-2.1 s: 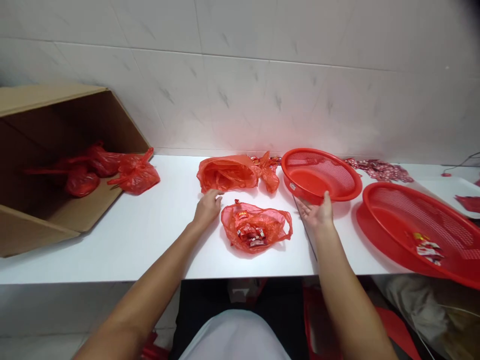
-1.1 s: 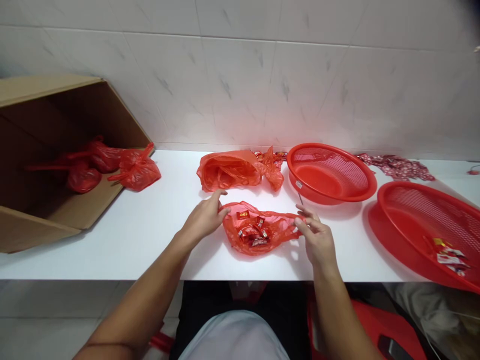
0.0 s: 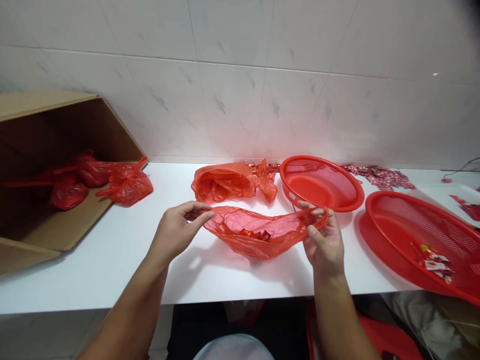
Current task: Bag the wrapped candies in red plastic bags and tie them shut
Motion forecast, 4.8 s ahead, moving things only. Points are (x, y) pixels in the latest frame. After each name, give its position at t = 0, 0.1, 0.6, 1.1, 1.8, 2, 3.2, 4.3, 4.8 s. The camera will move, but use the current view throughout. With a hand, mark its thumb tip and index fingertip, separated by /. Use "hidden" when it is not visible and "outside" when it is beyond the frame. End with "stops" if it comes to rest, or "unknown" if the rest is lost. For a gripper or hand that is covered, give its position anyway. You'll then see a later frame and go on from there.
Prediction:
red plastic bag: (257, 233) (256, 233) (254, 244) (259, 255) (256, 260) (252, 263) (75, 191) (78, 195) (78, 195)
red plastic bag: hidden hidden hidden (251, 199) (251, 199) (251, 199) (251, 199) (219, 230) (213, 245)
bundle of red plastic bags: (223, 183) (223, 183) (223, 183) hidden hidden hidden hidden (254, 198) (256, 215)
left hand: (214, 213)/(210, 210) (217, 218)/(210, 208) (233, 218)/(232, 224) (244, 233)/(249, 225) (256, 247)/(265, 234) (253, 231)/(259, 244) (140, 205)/(129, 190) (201, 216)/(205, 221) unknown
right hand: (308, 226)/(314, 217) (307, 225)/(313, 215) (263, 242)/(269, 207) (247, 227)/(256, 247) (263, 240)/(253, 244) (254, 246)/(245, 241) (272, 255)/(271, 259) (248, 231)/(259, 208) (266, 200)/(263, 203)

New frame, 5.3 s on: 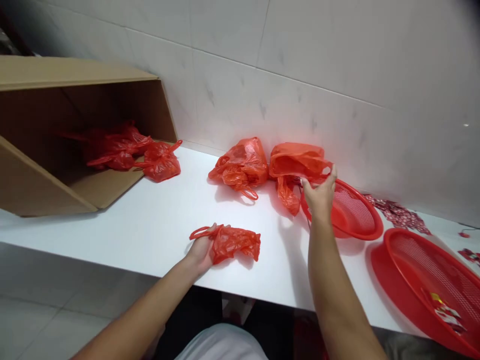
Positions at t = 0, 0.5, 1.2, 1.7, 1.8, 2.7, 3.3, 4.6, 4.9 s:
red plastic bag: (234, 243) (256, 228) (266, 242) (263, 243) (263, 243) (256, 250) (258, 250) (265, 243) (261, 246)
bundle of red plastic bags: (282, 191) (295, 165) stops
left hand: (220, 225)/(226, 227) (242, 216)/(242, 219) (209, 250)/(208, 241) (222, 257)/(223, 256) (223, 257)/(224, 256) (217, 257)/(218, 256) (254, 296)/(260, 296) unknown

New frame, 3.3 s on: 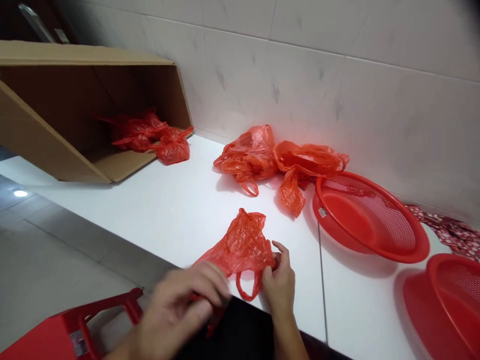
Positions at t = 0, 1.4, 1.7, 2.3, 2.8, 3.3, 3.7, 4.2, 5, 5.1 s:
large red plastic basket: (452, 308) (452, 308) (452, 308) outside outside (347, 235) (350, 211) (312, 203) outside outside
red plastic bag: (244, 245) (257, 240) (251, 243) (256, 238) (256, 262) (238, 256) (240, 246) (245, 238) (249, 239) (250, 239)
bunch of wrapped candies: outside outside outside outside outside (308, 257) (308, 241) (239, 236) stops
right hand: (269, 268)/(271, 244) (261, 255)/(264, 241) unknown

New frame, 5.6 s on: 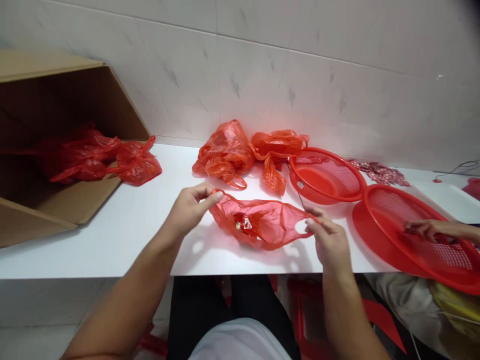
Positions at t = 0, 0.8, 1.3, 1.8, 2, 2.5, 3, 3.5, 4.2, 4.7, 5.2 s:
red plastic bag: (259, 222) (251, 236) (262, 243) (241, 253) (244, 248) (253, 216) (235, 220) (80, 176) stops
red plastic bag: (272, 178) (272, 178) (272, 178) (272, 178) (272, 178) (272, 178) (272, 178) (272, 178) (281, 194) (255, 221) (253, 234)
left hand: (223, 196)/(215, 206) (244, 215)/(254, 197) (263, 240)/(259, 194) (257, 223)/(258, 225) (240, 215)/(237, 217) (242, 232)/(230, 194) (219, 219)/(227, 216) (205, 216)/(191, 195) (236, 234)/(229, 214) (240, 217)/(229, 199) (235, 240)/(237, 211)
right hand: (305, 222)/(304, 232) (250, 203)/(253, 225) (257, 219)/(257, 231) (257, 226)/(246, 212) (273, 225)/(262, 214) (288, 225)/(282, 234) (298, 232)/(293, 237) (283, 212)/(285, 202) (297, 218)/(291, 217) (291, 239)/(284, 221) (283, 221)/(282, 206)

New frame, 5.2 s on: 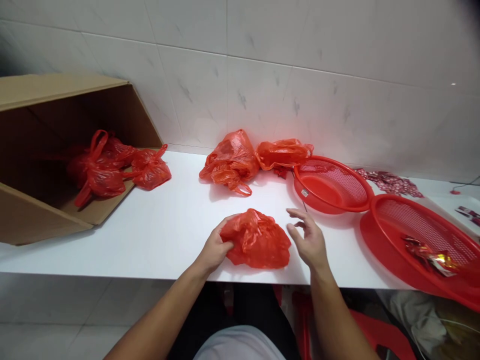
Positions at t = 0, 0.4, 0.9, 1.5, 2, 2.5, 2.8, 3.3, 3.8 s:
large red plastic basket: (424, 246) (424, 246) (424, 246) (424, 246) (424, 246) (424, 246) (424, 246) (424, 246) (435, 249)
red plastic bag: (257, 240) (245, 256) (243, 253) (255, 247) (244, 239) (259, 230) (255, 232) (262, 255) (265, 244)
left hand: (239, 245)/(242, 217) (211, 241)/(216, 219) (250, 244)/(252, 233) (256, 272)/(249, 239) (238, 247)/(239, 249) (241, 238)/(241, 217) (254, 253)/(256, 230) (249, 270)/(248, 226) (247, 258)/(240, 224)
right hand: (287, 228)/(286, 213) (279, 230)/(272, 224) (269, 232)/(262, 227) (275, 217)/(283, 202) (254, 237)/(253, 234) (299, 239)/(301, 235) (269, 248)/(259, 243) (283, 276)/(274, 229) (452, 281)/(417, 282)

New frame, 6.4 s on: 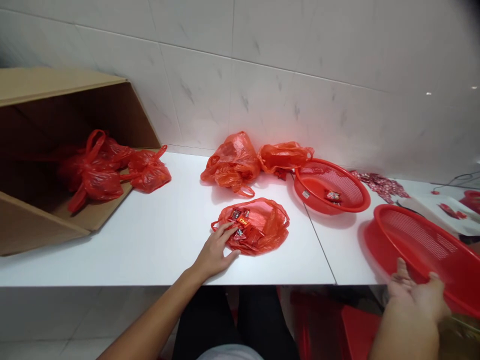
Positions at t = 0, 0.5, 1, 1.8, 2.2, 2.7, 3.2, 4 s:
red plastic bag: (255, 226) (256, 226) (261, 232) (275, 247) (266, 268) (271, 263) (255, 274) (266, 246)
left hand: (237, 251)/(238, 228) (222, 230)/(208, 218) (223, 233)/(220, 230) (268, 209)/(260, 192) (257, 227)/(263, 208) (271, 260)/(258, 214) (261, 234)/(271, 232) (254, 236)/(254, 240)

